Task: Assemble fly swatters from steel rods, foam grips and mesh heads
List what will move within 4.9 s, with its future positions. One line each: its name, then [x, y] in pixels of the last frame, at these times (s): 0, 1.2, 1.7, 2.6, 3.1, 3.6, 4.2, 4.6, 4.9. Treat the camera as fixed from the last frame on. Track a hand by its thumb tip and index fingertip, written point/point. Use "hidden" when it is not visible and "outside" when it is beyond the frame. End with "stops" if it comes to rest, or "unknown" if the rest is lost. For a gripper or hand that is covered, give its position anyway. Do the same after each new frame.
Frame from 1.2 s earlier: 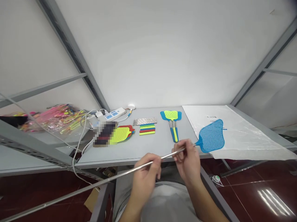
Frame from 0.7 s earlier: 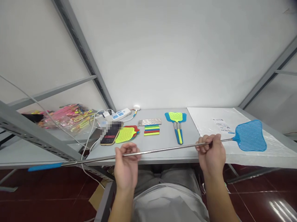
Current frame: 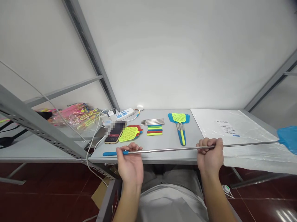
blue telescopic fly swatter: [209, 147] [178, 145] [178, 153] [183, 138] [196, 124] [193, 128] [190, 127] stops
left hand: [118, 147]/[127, 149] [105, 144]/[107, 147] [138, 147]/[141, 155] [172, 150]/[175, 152] [180, 134]/[185, 134] [174, 141]/[178, 137] [176, 143]/[180, 136] [176, 143]/[180, 135] [179, 142]/[181, 133]
right hand: [220, 136]/[211, 145] [224, 133]/[211, 138] [187, 145]/[173, 139] [175, 144]/[170, 136] [195, 128]/[195, 132] [190, 128]/[192, 125] [188, 128]/[189, 125] stops

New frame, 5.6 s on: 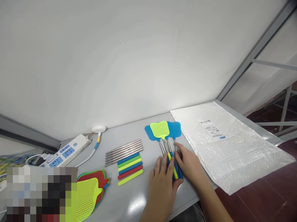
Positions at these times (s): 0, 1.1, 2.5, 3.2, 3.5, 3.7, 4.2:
neon yellow foam grip: [130, 178] [130, 178] [145, 190] outside outside outside outside
steel telescopic rod: [123, 146] [123, 146] [125, 136] outside outside outside outside
left hand: [177, 176]/[174, 158] [161, 190]/[158, 174] [143, 198]/[139, 198] outside outside outside outside
right hand: [177, 151]/[174, 144] [176, 154]/[176, 148] [122, 141]/[123, 137] outside unknown

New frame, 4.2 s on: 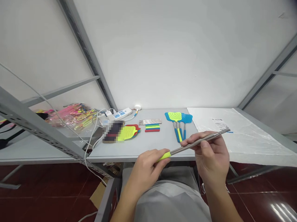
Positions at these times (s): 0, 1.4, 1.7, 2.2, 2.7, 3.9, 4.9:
neon yellow foam grip: [162, 157] [145, 165] [150, 160] [105, 152] [123, 152] [155, 159] [153, 164]
steel telescopic rod: [197, 142] [165, 158] [162, 151] [105, 138] [126, 139] [168, 149] [166, 154]
neon yellow mesh swatter head: [127, 133] [127, 133] [127, 133] [122, 135] [127, 133] [199, 132] [197, 132]
left hand: [167, 159]/[171, 153] [114, 147]/[139, 146] [155, 158]/[159, 162] [107, 145]/[114, 145] [125, 146]/[131, 147] [164, 156]/[165, 161] [163, 162]/[164, 163]
right hand: [199, 140]/[200, 138] [164, 155]/[154, 162] [159, 150]/[155, 153] [125, 142]/[121, 132] [131, 135]/[126, 131] [192, 138]/[188, 144] [185, 141]/[189, 153]

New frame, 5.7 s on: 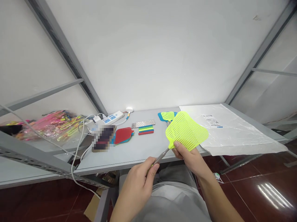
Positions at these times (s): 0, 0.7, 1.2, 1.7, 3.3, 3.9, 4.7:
neon yellow foam grip: [152, 179] [156, 186] hidden hidden [189, 160] [200, 146] [211, 144]
steel telescopic rod: [160, 158] [167, 162] [164, 157] [153, 148] [150, 155] [112, 166] [132, 152]
neon yellow mesh swatter head: [186, 131] [184, 131] [178, 128] [131, 129] [86, 152] outside outside
left hand: [158, 165]/[160, 171] [165, 162]/[169, 176] [164, 161]/[168, 170] [149, 148]/[151, 142] [142, 155]/[150, 156] unknown
right hand: [175, 143]/[179, 155] [176, 143]/[181, 152] [169, 146]/[171, 159] [157, 150]/[155, 156] [158, 160]/[160, 164] [174, 152]/[178, 157] [174, 149]/[177, 148]

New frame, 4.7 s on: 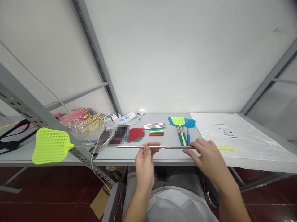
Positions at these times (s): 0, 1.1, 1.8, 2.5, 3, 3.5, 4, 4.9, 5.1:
neon yellow foam grip: [223, 149] [198, 145] [225, 147] [274, 152] [280, 149] [279, 168] [242, 154] [205, 149] [199, 148]
steel telescopic rod: [146, 147] [107, 153] [141, 148] [193, 148] [199, 147] [205, 154] [175, 149] [154, 148] [148, 149]
neon yellow mesh swatter head: [51, 146] hidden [12, 159] [99, 146] [109, 145] [131, 141] [97, 144] [89, 147] [82, 151]
left hand: [149, 146]/[155, 146] [100, 149]/[110, 146] [104, 148]/[118, 148] [139, 143]/[147, 142] [114, 144]/[121, 136] [141, 142]/[147, 137] [102, 144]/[109, 138] [100, 146]/[110, 142] [88, 149]/[99, 144]
right hand: [185, 150]/[188, 150] [188, 145]/[191, 146] [207, 145]/[206, 145] [190, 150]/[188, 149] [200, 149]/[196, 148] [181, 151]/[176, 150] [191, 151]/[190, 153] [187, 152]/[186, 151] [196, 151]/[196, 149]

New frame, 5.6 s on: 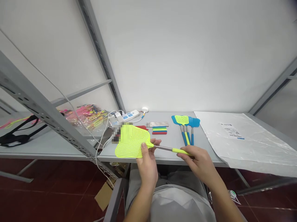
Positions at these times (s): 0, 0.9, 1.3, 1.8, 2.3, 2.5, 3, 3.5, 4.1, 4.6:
neon yellow foam grip: [182, 152] [178, 143] [194, 127] [187, 122] [187, 123] [188, 123] [188, 125] [188, 125] [178, 124] [178, 124]
steel telescopic rod: [164, 148] [170, 140] [196, 129] [190, 126] [190, 126] [190, 127] [189, 127] [189, 127] [185, 124] hidden
neon yellow mesh swatter head: [133, 142] [156, 120] [194, 116] [188, 117] stops
left hand: [144, 144]/[153, 141] [169, 141]/[175, 140] [180, 138]/[182, 134] [179, 142]/[183, 139] [179, 141]/[183, 140] [179, 141]/[183, 139] [179, 141]/[183, 140] [179, 141]/[183, 140] [165, 136]/[169, 133] [159, 136]/[161, 132]
right hand: [179, 154]/[179, 156] [176, 150]/[172, 148] [196, 134]/[197, 135] [191, 131]/[191, 131] [191, 133]/[190, 132] [191, 134]/[190, 133] [190, 136]/[189, 134] [190, 136]/[189, 133] [180, 131]/[181, 129] [166, 126]/[165, 123]

